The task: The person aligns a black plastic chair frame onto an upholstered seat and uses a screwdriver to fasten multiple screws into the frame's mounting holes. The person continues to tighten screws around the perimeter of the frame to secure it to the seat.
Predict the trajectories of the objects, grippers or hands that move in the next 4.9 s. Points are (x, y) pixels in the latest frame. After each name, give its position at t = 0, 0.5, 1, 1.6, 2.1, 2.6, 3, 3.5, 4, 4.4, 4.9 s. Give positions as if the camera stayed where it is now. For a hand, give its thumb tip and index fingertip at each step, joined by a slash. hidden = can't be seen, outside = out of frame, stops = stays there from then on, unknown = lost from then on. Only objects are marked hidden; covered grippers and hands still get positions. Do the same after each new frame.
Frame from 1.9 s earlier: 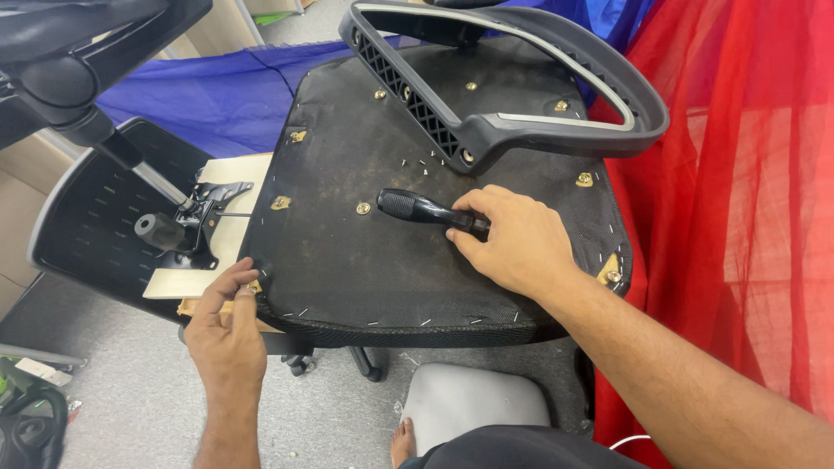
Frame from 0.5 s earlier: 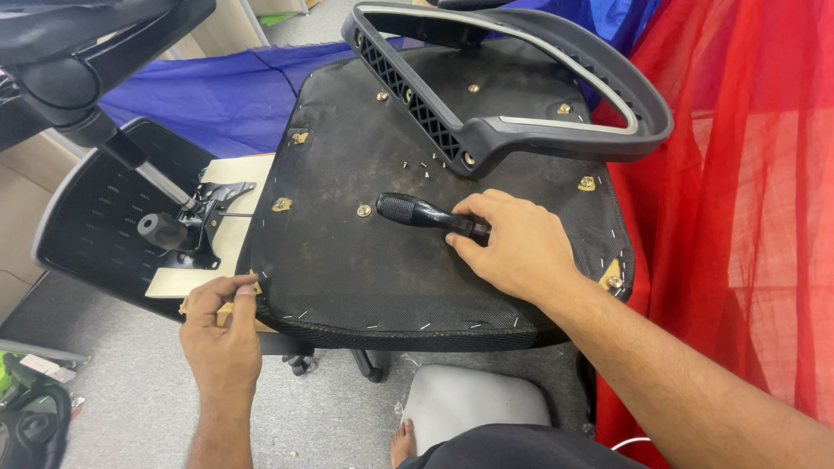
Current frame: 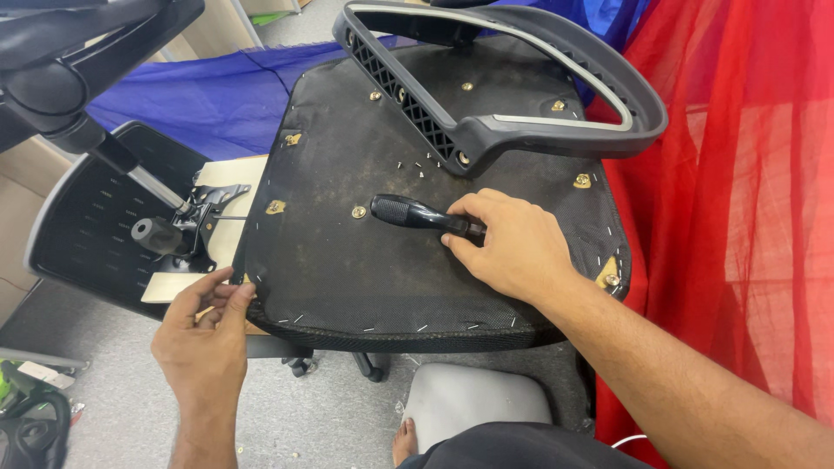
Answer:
black-handled screwdriver: (440, 220) (444, 222) (445, 223) (445, 224) (446, 224) (446, 224) (443, 222) (508, 127) (523, 107) outside outside
black plastic chair armrest frame: (499, 132) (499, 132) (499, 132) (499, 132) (499, 132) (499, 132) (499, 132) (499, 132) (506, 128) (488, 10) (556, 59)
left hand: (245, 290)/(227, 271) (253, 298)/(250, 284) (257, 298)/(241, 292) (252, 300)/(241, 294) (259, 300)/(247, 302) (257, 295)/(256, 286) (256, 299)/(245, 289) (247, 277)/(251, 255) (252, 251)/(261, 234) (249, 242)/(259, 226) (241, 211)/(259, 184)
right hand: (448, 241)/(453, 220) (450, 241)/(455, 220) (452, 243)/(457, 222) (453, 243)/(458, 223) (453, 242)/(458, 222) (452, 243)/(457, 220) (448, 242)/(455, 220) (481, 162)/(507, 125) (501, 160)/(525, 93) outside outside

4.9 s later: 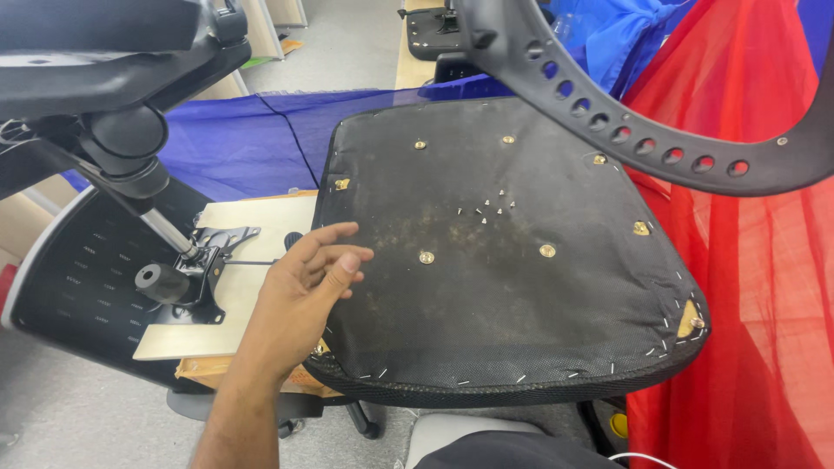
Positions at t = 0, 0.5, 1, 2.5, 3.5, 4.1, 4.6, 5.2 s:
black-handled screwdriver: (647, 59) (668, 84) (538, 171) (477, 174) (486, 168) (670, 169) (768, 146) (689, 167)
black plastic chair armrest frame: (612, 124) (440, 294) (437, 293) (449, 304) (466, 311) (477, 278) (495, 279) (487, 267)
small silver screw: (782, 141) (646, 306) (656, 285) (657, 299) (667, 293) (633, 299) (642, 292) (642, 292)
bunch of small silver screws: (486, 206) (486, 206) (486, 206) (464, 208) (484, 212) stops
left hand: (353, 259)/(355, 231) (320, 226)/(324, 210) (309, 253)/(321, 243) (316, 264)/(314, 248) (341, 286)/(335, 266) (399, 230)/(387, 224) (462, 203)/(426, 157) (663, 350)/(622, 294)
right hand: (689, 23)/(683, 44) (616, 105)/(587, 142) (534, 195)/(537, 188) (476, 206)/(483, 180) (488, 198)/(490, 169) (664, 178)/(654, 180) (789, 140)/(766, 133) (674, 187)/(677, 147)

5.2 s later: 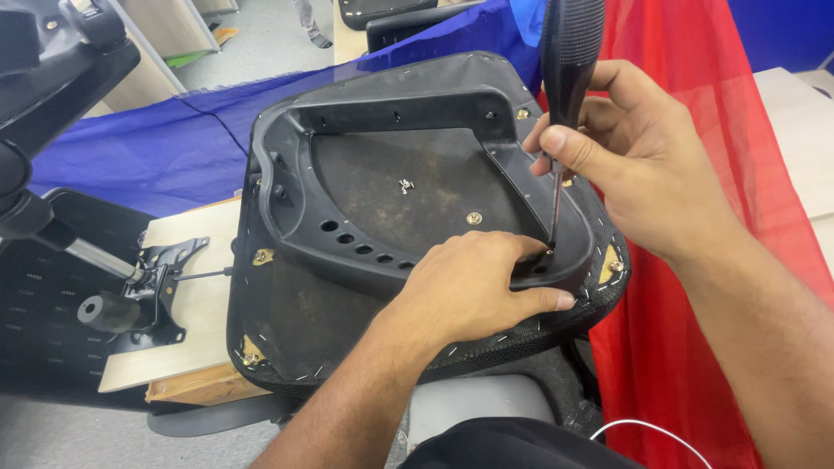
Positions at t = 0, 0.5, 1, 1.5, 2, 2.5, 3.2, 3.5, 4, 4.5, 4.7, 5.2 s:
black-handled screwdriver: (564, 111) (540, 119) (545, 130) (560, 120) (567, 111) (559, 117) (558, 113) (545, 119) (559, 117) (572, 112) (557, 113) (570, 110)
left hand: (568, 307)/(536, 252) (568, 307)/(533, 249) (558, 230)/(563, 222) (567, 222)/(558, 218) (568, 226)/(561, 221) (567, 229)/(564, 222) (563, 231)/(552, 226) (569, 231)/(548, 225) (572, 230)/(558, 222) (570, 240)/(552, 232) (571, 242)/(555, 230) (572, 247)/(554, 236)
right hand: (551, 136)/(552, 90) (523, 159)/(533, 109) (544, 166)/(521, 123) (530, 146)/(540, 93) (553, 137)/(556, 74) (531, 163)/(540, 83) (534, 164)/(545, 119) (550, 149)/(539, 117) (536, 161)/(537, 117) (579, 133)/(554, 104) (558, 141)/(550, 96) (550, 141)/(551, 93)

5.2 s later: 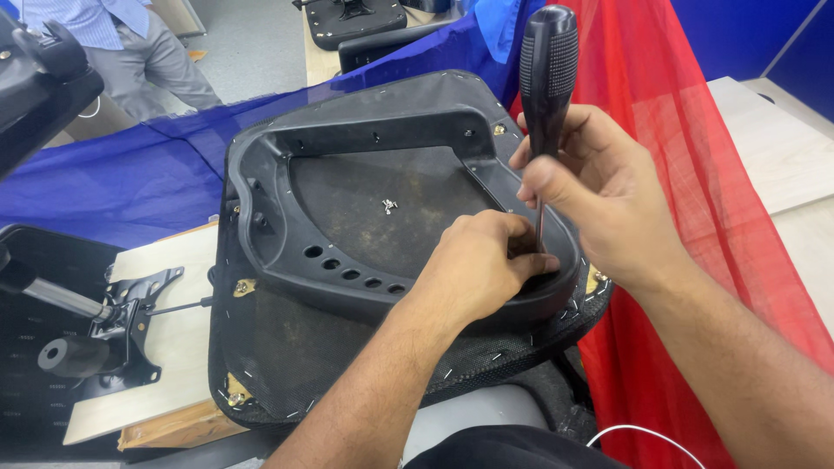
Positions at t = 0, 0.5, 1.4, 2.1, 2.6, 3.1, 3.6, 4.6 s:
left hand: (554, 264)/(535, 253) (545, 268)/(532, 257) (544, 267)/(528, 260) (543, 268)/(527, 260) (543, 269)/(528, 263) (545, 270)/(529, 262) (574, 297)/(529, 278) (572, 310)/(524, 281)
right hand: (527, 164)/(525, 116) (542, 154)/(551, 91) (562, 148)/(544, 122) (545, 153)/(553, 97) (544, 145)/(544, 107) (538, 151)/(537, 98) (549, 153)/(537, 98) (569, 150)/(575, 70)

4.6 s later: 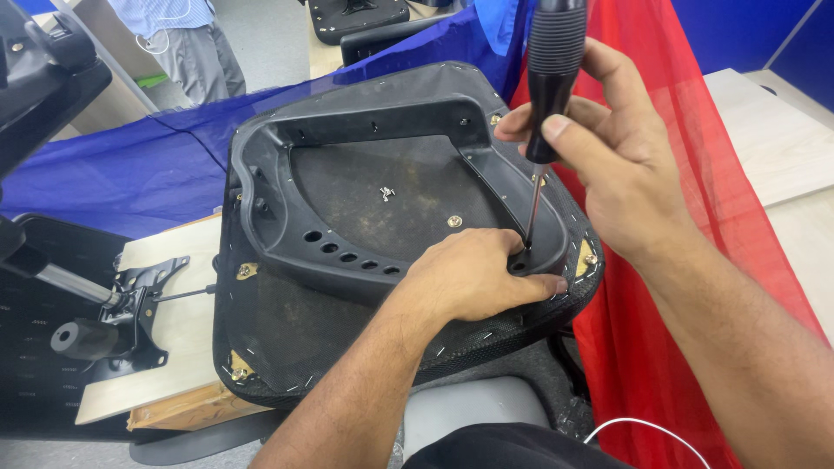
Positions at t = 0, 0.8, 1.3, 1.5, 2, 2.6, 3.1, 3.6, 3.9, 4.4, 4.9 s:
black-handled screwdriver: (547, 111) (425, 240) (632, 148) (574, 201) (570, 201) (566, 198) (565, 198) (567, 193) (563, 191) (581, 236) (550, 262)
black plastic chair armrest frame: (373, 255) (369, 269) (369, 254) (370, 256) (372, 257) (371, 254) (379, 257) (370, 251) (365, 255) (355, 261) (340, 245)
small silver screw: (528, 249) hidden hidden hidden hidden (390, 173) (391, 180) (392, 189) stops
left hand: (561, 290)/(517, 265) (523, 280)/(524, 271) (538, 248)/(520, 247) (527, 249)/(522, 242) (532, 242)/(516, 250) (392, 167)/(393, 155) (405, 195)/(410, 192) (381, 172)/(378, 162) (543, 331)/(498, 245) (499, 364)/(506, 282) (423, 376)/(461, 307)
right hand: (555, 130)/(561, 52) (451, 275)/(429, 232) (598, 148)/(606, 160) (548, 208)/(556, 217) (541, 213)/(552, 211) (540, 208)/(551, 207) (539, 206)/(550, 208) (541, 206)/(552, 204) (539, 212)/(545, 205) (546, 252)/(560, 246) (504, 287)/(527, 283)

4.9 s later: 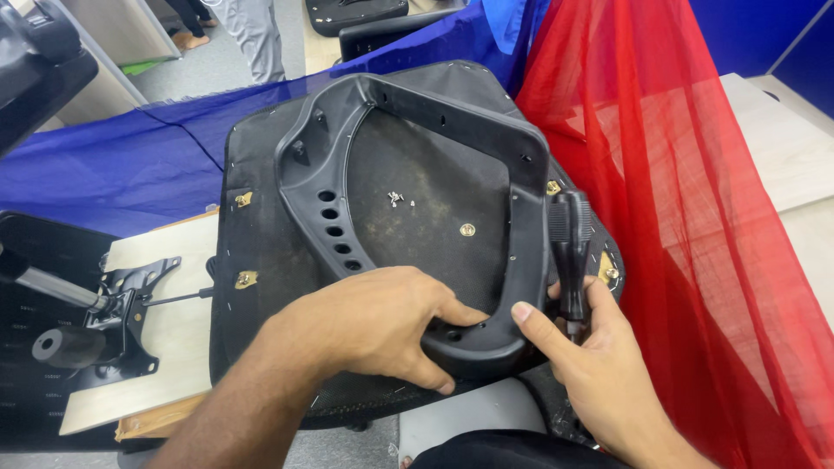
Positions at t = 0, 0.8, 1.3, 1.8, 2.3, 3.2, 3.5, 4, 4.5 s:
black-handled screwdriver: (572, 280) (665, 135) (599, 126) (528, 148) (517, 149) (519, 154) (523, 155) (513, 157) (530, 153)
left hand: (443, 398)/(479, 324) (553, 323)/(491, 278) (545, 327)/(485, 273) (543, 329)/(497, 269) (540, 323)/(490, 268) (518, 243)/(499, 240) (513, 241)/(512, 235) (521, 248)/(497, 245) (517, 247)/(505, 238)
right hand: (523, 305)/(546, 300) (600, 167)/(618, 122) (573, 151)/(597, 103) (503, 178)/(533, 113) (506, 180)/(499, 110) (493, 189)/(511, 95) (510, 180)/(496, 89) (499, 180)/(511, 110) (503, 181)/(532, 102)

